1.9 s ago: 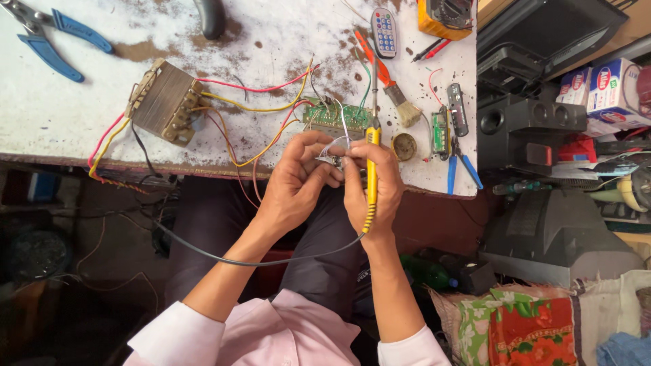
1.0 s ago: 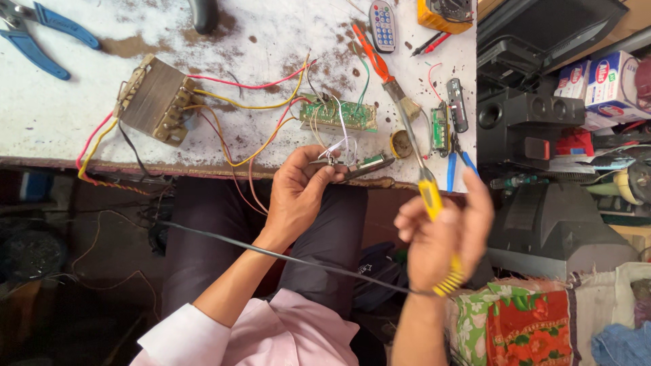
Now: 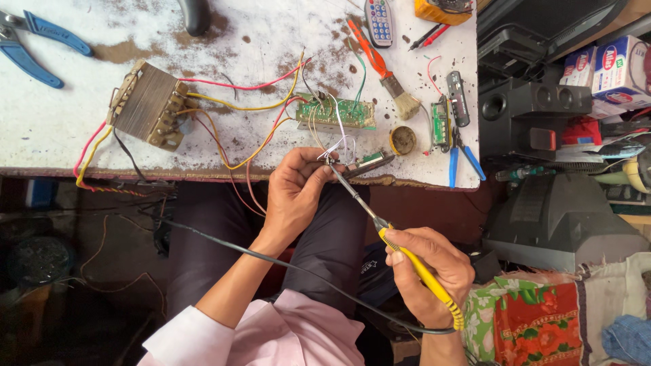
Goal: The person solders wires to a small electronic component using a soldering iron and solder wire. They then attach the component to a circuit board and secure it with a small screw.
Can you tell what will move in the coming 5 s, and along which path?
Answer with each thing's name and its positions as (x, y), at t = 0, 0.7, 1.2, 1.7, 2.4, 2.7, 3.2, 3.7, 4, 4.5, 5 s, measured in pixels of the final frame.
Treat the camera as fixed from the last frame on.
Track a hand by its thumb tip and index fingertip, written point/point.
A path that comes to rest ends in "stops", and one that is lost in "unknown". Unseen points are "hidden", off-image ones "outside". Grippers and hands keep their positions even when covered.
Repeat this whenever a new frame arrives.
yellow soldering iron: (395, 242) (397, 237) (397, 235) (395, 238) (394, 231) (389, 233) (390, 233) (406, 248) (442, 189) (408, 133) (428, 142)
small round potentiometer: (331, 160) (333, 156) (333, 157) (331, 157) (332, 156) (331, 156) (331, 157) (328, 159) (324, 162) (317, 161) (309, 160)
short white ribbon cable: (335, 145) (339, 142) (340, 141) (337, 142) (338, 141) (338, 141) (338, 141) (335, 144) (331, 142) (354, 140) (369, 149)
left hand: (327, 168)/(327, 157) (328, 168)/(329, 155) (328, 169)/(330, 155) (327, 170)/(325, 155) (327, 169)/(323, 150) (327, 169)/(323, 153) (325, 169)/(323, 155) (325, 169)/(315, 148) (321, 170)/(303, 138) (314, 169)/(299, 140) (307, 167)/(303, 147)
right hand: (397, 251)/(394, 229) (401, 245)/(398, 225) (405, 242)/(400, 223) (404, 248)/(399, 228) (401, 239)/(397, 220) (396, 241)/(393, 220) (396, 243)/(392, 223) (421, 259)/(417, 238) (426, 204)/(426, 187) (372, 138)/(384, 137) (392, 149)/(405, 152)

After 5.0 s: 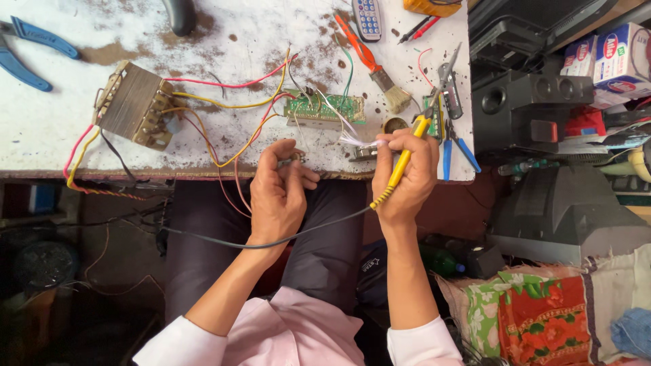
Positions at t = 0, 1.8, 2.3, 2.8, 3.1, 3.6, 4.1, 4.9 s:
yellow soldering iron: (417, 133) hidden outside hidden hidden hidden hidden hidden
black audio module with green circuit board: (366, 153) (366, 153) (366, 153) (366, 153) (366, 153) (369, 152) (360, 171) (360, 162)
short white ribbon cable: (358, 142) (371, 116) (371, 116) (371, 116) (364, 115) (368, 118) (378, 123) (404, 149)
right hand: (381, 142)/(394, 144) (156, 206)/(144, 210) (360, 171)/(355, 165) (382, 132)/(390, 113) (373, 131)/(376, 117) (366, 155)/(370, 143) (377, 161)/(374, 145) (376, 157)/(378, 148)

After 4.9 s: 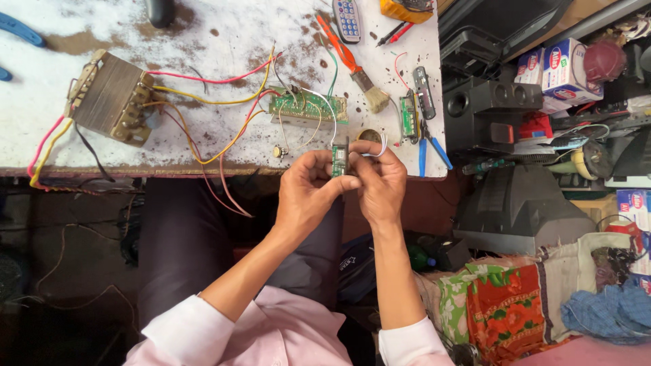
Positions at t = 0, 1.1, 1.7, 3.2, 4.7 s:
black audio module with green circuit board: (341, 161) (337, 160) (335, 160) (321, 163) (324, 173)
short white ribbon cable: (381, 148) (374, 150) (371, 151) (359, 146) (371, 162)
left hand: (354, 180)/(341, 161) (353, 177)/(338, 164) (350, 175)/(335, 169) (328, 169)/(321, 149) (316, 172)/(319, 156)
right hand: (355, 156)/(356, 147) (348, 159)/(350, 150) (345, 159)/(344, 150) (337, 159)/(337, 152) (342, 165)/(341, 164)

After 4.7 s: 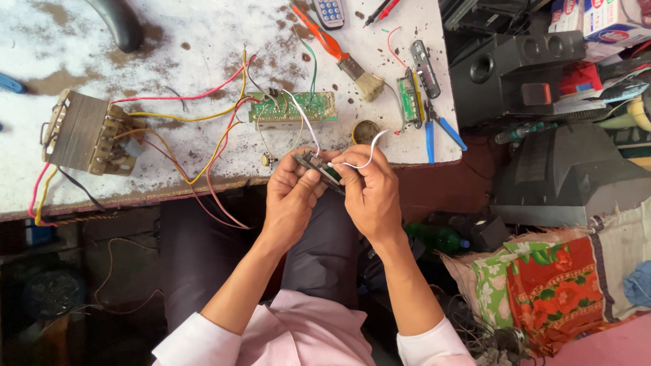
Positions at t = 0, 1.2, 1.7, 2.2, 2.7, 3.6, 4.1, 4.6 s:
short white ribbon cable: (370, 156) (362, 160) (372, 155) (371, 158) (365, 166) (369, 167) (407, 104) (380, 83)
left hand: (316, 172)/(316, 154) (319, 172)/(321, 152) (327, 171)/(324, 142) (327, 172)/(328, 153) (330, 174)/(328, 151) (327, 168)/(328, 146) (315, 164)/(319, 132) (315, 157)/(324, 130)
right hand: (339, 162)/(338, 161) (332, 168)/(333, 164) (341, 165)/(341, 157) (340, 165)/(342, 157) (340, 166)/(340, 159) (343, 165)/(342, 156) (385, 116)/(386, 122) (386, 107)/(389, 111)

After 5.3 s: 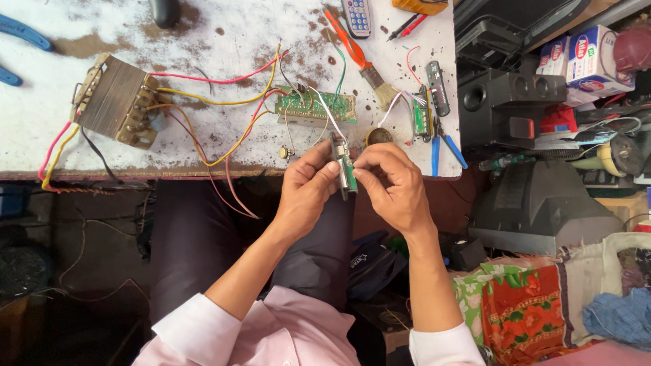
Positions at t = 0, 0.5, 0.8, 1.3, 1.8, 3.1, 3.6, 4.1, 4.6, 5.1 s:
small yellow screwdriver: (430, 110) (430, 110) (430, 110) (430, 110) (430, 110) (430, 110) (430, 110) (430, 110) (430, 110) (457, 93)
right hand: (357, 171)/(361, 165) (358, 172)/(362, 166) (359, 174)/(361, 166) (357, 173)/(357, 169) (353, 172)/(357, 169) (365, 159)/(363, 152) (353, 169)/(357, 159) (352, 172)/(357, 162) (437, 122)/(435, 119) (453, 98)/(460, 99)

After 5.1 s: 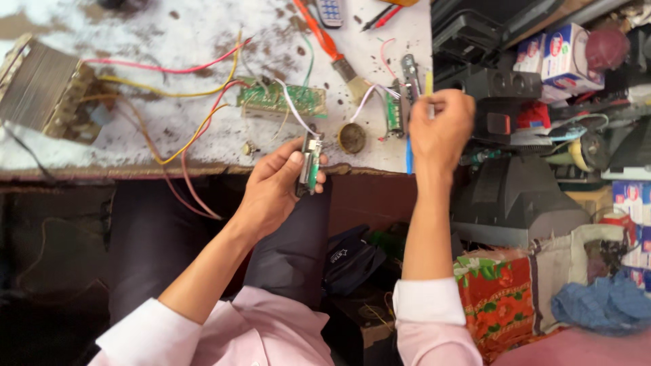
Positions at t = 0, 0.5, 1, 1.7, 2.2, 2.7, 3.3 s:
small yellow screwdriver: (429, 89) (332, 166) (329, 166) (329, 167) (341, 158) (330, 167) (332, 164)
left hand: (301, 150)/(320, 136) (304, 150)/(323, 134) (310, 154)/(326, 134) stops
right hand: (426, 94)/(433, 96) (335, 175)/(333, 157) (340, 175)/(333, 160) (336, 174)/(331, 159) (350, 164)/(345, 154) (338, 172)/(334, 162) (341, 170)/(337, 160)

